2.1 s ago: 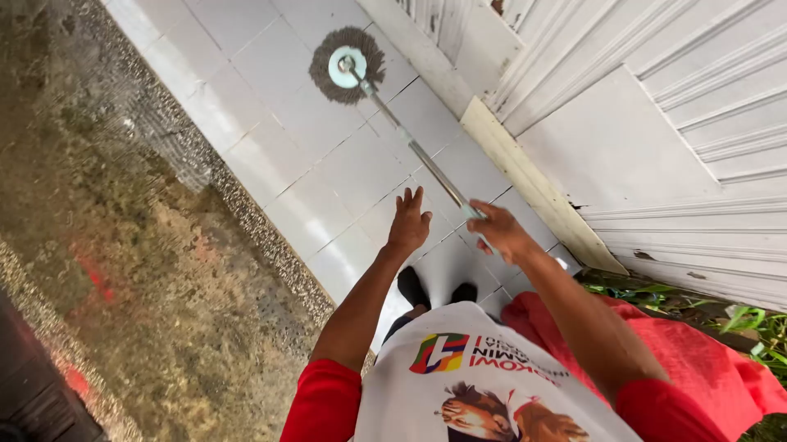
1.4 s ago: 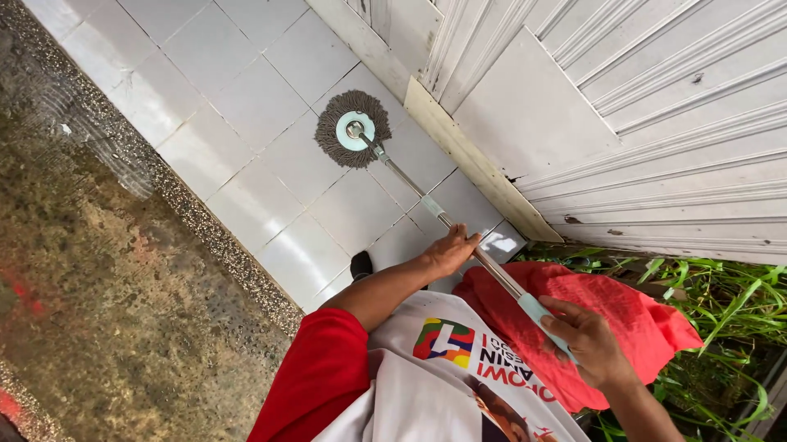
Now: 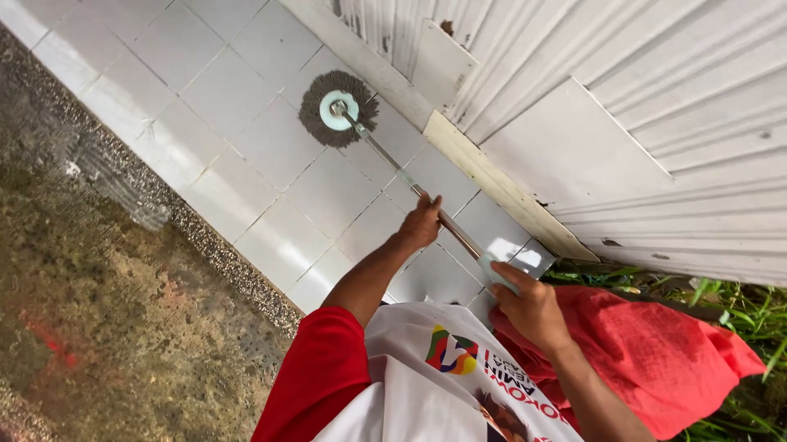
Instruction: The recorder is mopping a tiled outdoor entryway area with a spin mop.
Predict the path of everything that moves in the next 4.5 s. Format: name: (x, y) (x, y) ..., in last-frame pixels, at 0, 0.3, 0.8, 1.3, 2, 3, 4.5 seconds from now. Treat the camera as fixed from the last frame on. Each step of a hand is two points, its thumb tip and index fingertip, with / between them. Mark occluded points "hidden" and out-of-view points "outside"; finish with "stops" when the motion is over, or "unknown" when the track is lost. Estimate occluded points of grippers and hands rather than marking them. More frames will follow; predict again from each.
spin mop with grey head and metal handle: (401, 172) (449, 198) (455, 204) (366, 179) (340, 163) (353, 148) (328, 258)
left hand: (438, 223)/(440, 198) (489, 245)/(491, 230) (473, 252)/(480, 241) (395, 224)/(397, 220) (375, 221)/(387, 195) (390, 199)/(395, 184) (381, 299)/(398, 288)
right hand: (499, 291)/(495, 266) (579, 333)/(573, 304) (572, 358)/(571, 325) (446, 331)/(445, 300) (415, 306)/(410, 274) (429, 279)/(427, 253) (410, 392)/(410, 363)

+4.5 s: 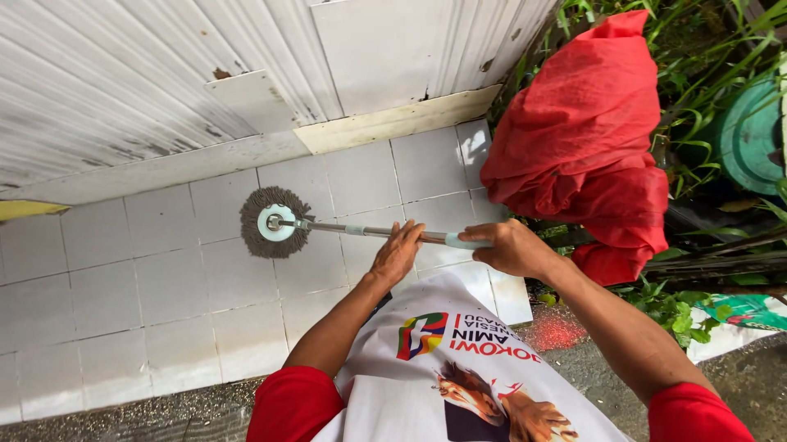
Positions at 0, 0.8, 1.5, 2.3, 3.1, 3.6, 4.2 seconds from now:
spin mop with grey head and metal handle: (348, 230) (266, 214) (311, 224) (398, 238) (297, 214) (357, 230) (357, 233)
left hand: (421, 244)/(426, 224) (324, 241)/(324, 226) (362, 238)/(357, 220) (442, 250)/(439, 240) (347, 236)/(348, 231) (403, 251)/(408, 243) (402, 257)/(405, 251)
right hand: (477, 257)/(460, 239) (370, 248)/(359, 234) (424, 249)/(411, 235) (538, 263)/(522, 246) (406, 271)/(391, 248) (483, 291)/(473, 270) (474, 303)/(466, 280)

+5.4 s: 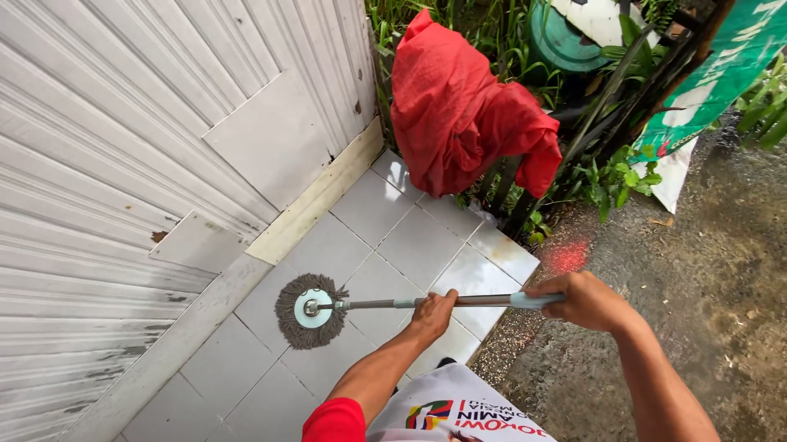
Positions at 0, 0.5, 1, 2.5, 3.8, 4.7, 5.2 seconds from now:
spin mop with grey head and metal handle: (396, 303) (424, 268) (433, 266) (469, 269) (465, 302) (464, 300) (472, 334)
left hand: (443, 307)/(450, 301) (468, 280)/(476, 277) (472, 295)/(479, 295) (465, 307)/(479, 308) (467, 346)/(477, 345) (476, 356)/(476, 347) (481, 383)/(484, 377)
right hand: (546, 314)/(528, 297) (578, 309)/(565, 285) (577, 359)/(571, 331) (529, 404)/(533, 381) outside/(520, 431) outside/(519, 430) outside

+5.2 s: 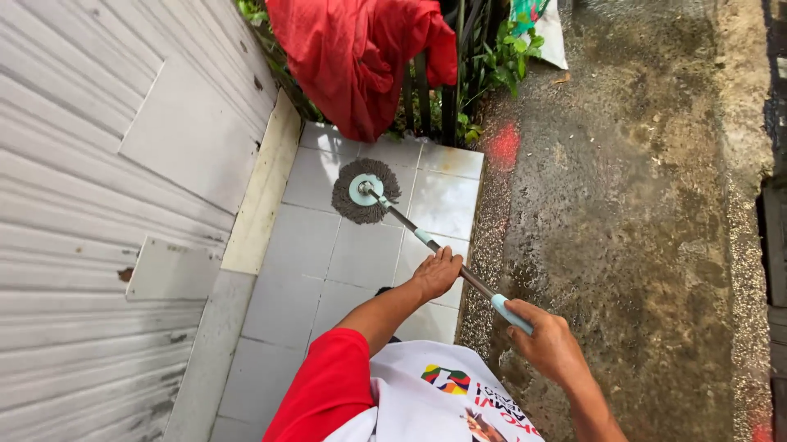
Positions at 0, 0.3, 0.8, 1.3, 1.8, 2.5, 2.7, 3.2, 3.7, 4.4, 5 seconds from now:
spin mop with grey head and metal handle: (417, 231) (413, 214) (400, 186) (434, 235) (422, 229) (379, 186) (391, 196) (423, 248) (398, 221) (364, 183) (404, 244)
left hand: (452, 269)/(454, 264) (433, 253)/(438, 249) (414, 234)/(423, 217) (475, 285)/(466, 277) (467, 273)/(460, 268) (407, 236)/(412, 223) (422, 244)/(426, 236) (476, 306)/(465, 291) (446, 272)/(438, 257) (396, 233)/(402, 221) (452, 290)/(445, 285)
right hand: (516, 334)/(508, 305) (490, 306)/(481, 281) (454, 278)/(448, 256) (525, 341)/(517, 312) (517, 328)/(511, 299) (439, 272)/(437, 248) (460, 282)/(454, 259) (517, 362)/(516, 331) (476, 323)/(471, 296) (425, 276)/(420, 252) (493, 348)/(488, 315)

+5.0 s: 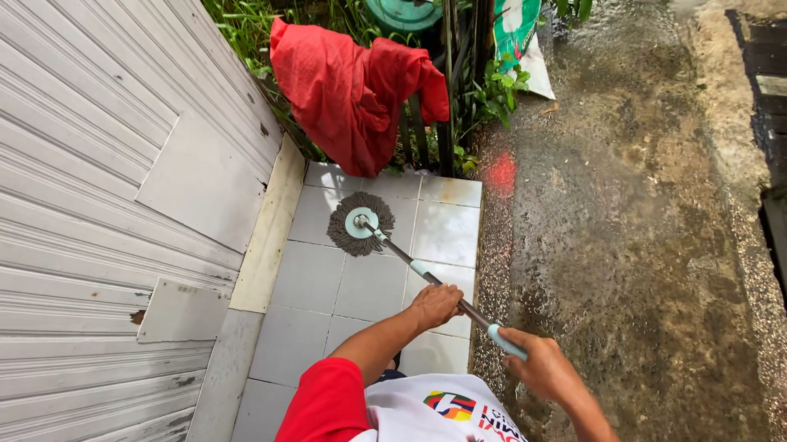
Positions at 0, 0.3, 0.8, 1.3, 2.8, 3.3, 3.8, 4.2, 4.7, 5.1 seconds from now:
spin mop with grey head and metal handle: (413, 264) (396, 241) (376, 211) (424, 247) (413, 227) (454, 278) (428, 243) (404, 206) (444, 241) (460, 278)
left hand: (462, 309)/(455, 304) (435, 285)/(431, 280) (401, 259)/(407, 236) (470, 293)/(466, 283) (440, 275)/(447, 268) (492, 325)/(494, 323) (456, 294)/(460, 287) (420, 250)/(431, 243) (474, 290)/(477, 286) (493, 325)/(492, 327)
right hand: (508, 363)/(501, 330) (473, 332)/(468, 306) (430, 294)/(425, 273) (515, 340)/(508, 312) (488, 330)/(482, 300) (565, 412)/(556, 375) (513, 353)/(507, 324) (470, 291)/(468, 268) (531, 357)/(530, 329) (558, 423)/(556, 385)

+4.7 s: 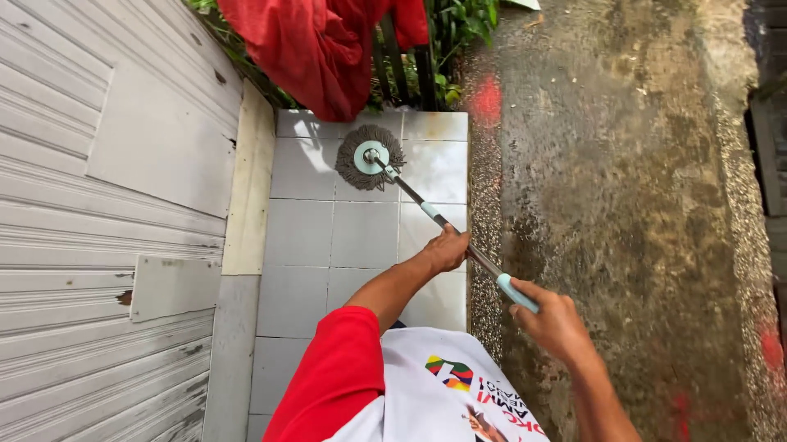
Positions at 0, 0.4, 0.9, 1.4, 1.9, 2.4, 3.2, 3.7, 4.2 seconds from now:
spin mop with grey head and metal handle: (424, 205) (444, 241) (408, 205) (410, 202) (447, 241) (431, 217) (444, 236) (431, 222) (412, 202)
left hand: (461, 250)/(464, 245) (483, 282)/(481, 284) (439, 254)/(443, 243) (444, 251)/(446, 242) (478, 291)/(480, 283) (460, 262)/(460, 252) (483, 281)/(479, 283) (465, 275)/(464, 269) (440, 254)/(446, 243)
right hand: (520, 313)/(517, 285) (550, 371)/(546, 335) (489, 317)/(485, 286) (486, 313)/(484, 279) (535, 368)/(535, 336) (497, 334)/(492, 303) (530, 362)/(526, 331) (506, 345)/(505, 314) (471, 325)/(465, 295)

